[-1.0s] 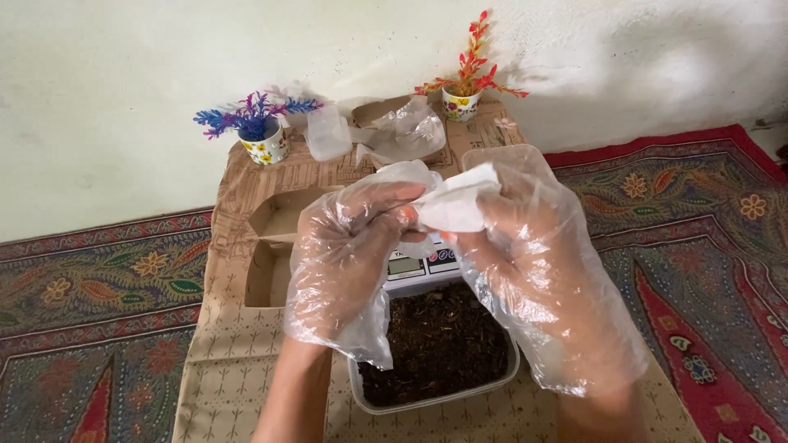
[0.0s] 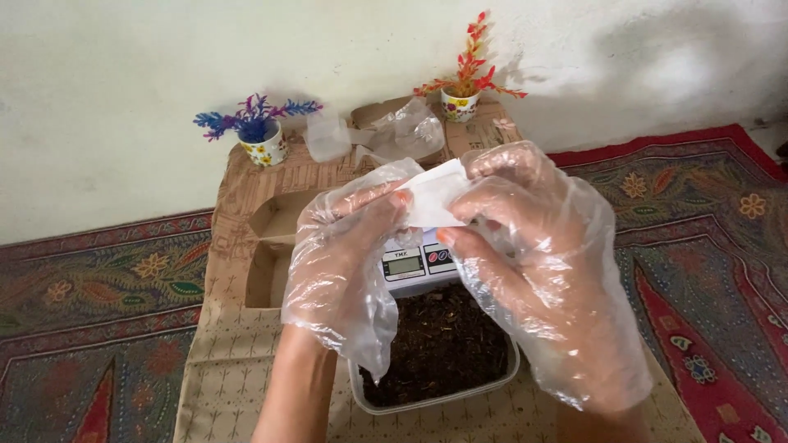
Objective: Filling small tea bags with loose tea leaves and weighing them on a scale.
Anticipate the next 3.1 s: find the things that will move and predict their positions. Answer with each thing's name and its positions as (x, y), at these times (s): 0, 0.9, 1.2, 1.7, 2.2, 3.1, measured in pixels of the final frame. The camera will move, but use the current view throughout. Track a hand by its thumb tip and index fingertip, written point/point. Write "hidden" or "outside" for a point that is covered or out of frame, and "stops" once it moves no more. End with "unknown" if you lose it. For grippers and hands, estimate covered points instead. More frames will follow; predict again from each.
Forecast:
small white tea bag: (435, 196) (390, 159) (391, 158) (382, 154) (388, 158) (391, 157)
left hand: (403, 201)/(409, 186) (359, 181)/(364, 173) (358, 179)/(365, 172) (348, 179)/(354, 162) (356, 178)/(359, 164) (359, 180)/(362, 167)
right hand: (439, 224)/(452, 216) (444, 285)/(412, 279) (397, 311)/(372, 307) (409, 321)/(395, 313) (386, 357)/(377, 335) (427, 330)/(419, 338)

